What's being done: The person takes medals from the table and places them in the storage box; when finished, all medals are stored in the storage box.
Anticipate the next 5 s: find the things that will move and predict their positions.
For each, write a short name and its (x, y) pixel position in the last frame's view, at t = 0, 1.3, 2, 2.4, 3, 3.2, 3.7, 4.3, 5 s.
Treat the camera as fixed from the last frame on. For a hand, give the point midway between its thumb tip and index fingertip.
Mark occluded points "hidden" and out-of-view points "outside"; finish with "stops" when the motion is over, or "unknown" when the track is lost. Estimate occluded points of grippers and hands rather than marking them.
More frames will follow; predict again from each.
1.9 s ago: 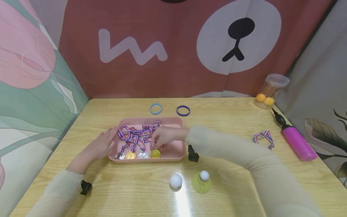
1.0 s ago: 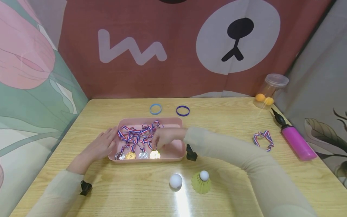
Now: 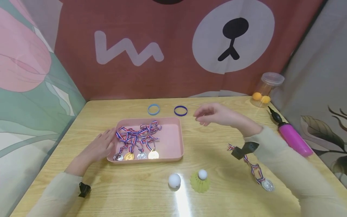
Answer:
silver medal with striped ribbon: hidden (259, 152) (258, 151) (259, 150) (263, 139) (266, 134) (268, 117) (249, 104) (203, 108)
right hand: (198, 119) (258, 146) (259, 152) (261, 149) (265, 135) (269, 129) (271, 113) (251, 98) (202, 99)

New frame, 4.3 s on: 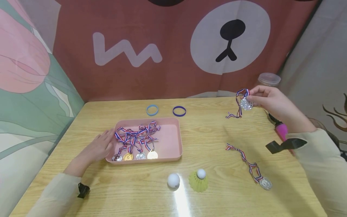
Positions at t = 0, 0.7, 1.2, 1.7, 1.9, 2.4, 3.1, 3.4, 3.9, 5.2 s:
silver medal with striped ribbon: (247, 104) (202, 107) (178, 109) (166, 125) (165, 132) (167, 148) (164, 154) stops
right hand: (248, 98) (200, 99) (176, 103) (165, 120) (165, 127) (166, 143) (165, 149) (165, 149) (168, 140) (249, 154)

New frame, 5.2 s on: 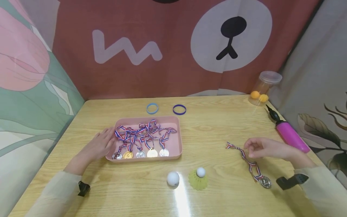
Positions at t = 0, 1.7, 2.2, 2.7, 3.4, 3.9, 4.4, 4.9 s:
darker silver medal with striped ribbon: (265, 182) (257, 164) (254, 153) (249, 146) (237, 125) (222, 108) (196, 108) (178, 120)
right hand: (249, 153) (256, 159) (252, 145) (246, 141) (235, 117) (221, 103) (192, 100) (176, 113)

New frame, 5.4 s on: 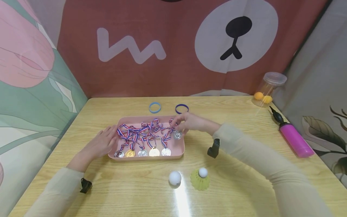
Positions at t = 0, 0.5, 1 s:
darker silver medal with striped ribbon: (178, 134) (179, 146) (177, 151)
right hand: (175, 128) (173, 141) (177, 144)

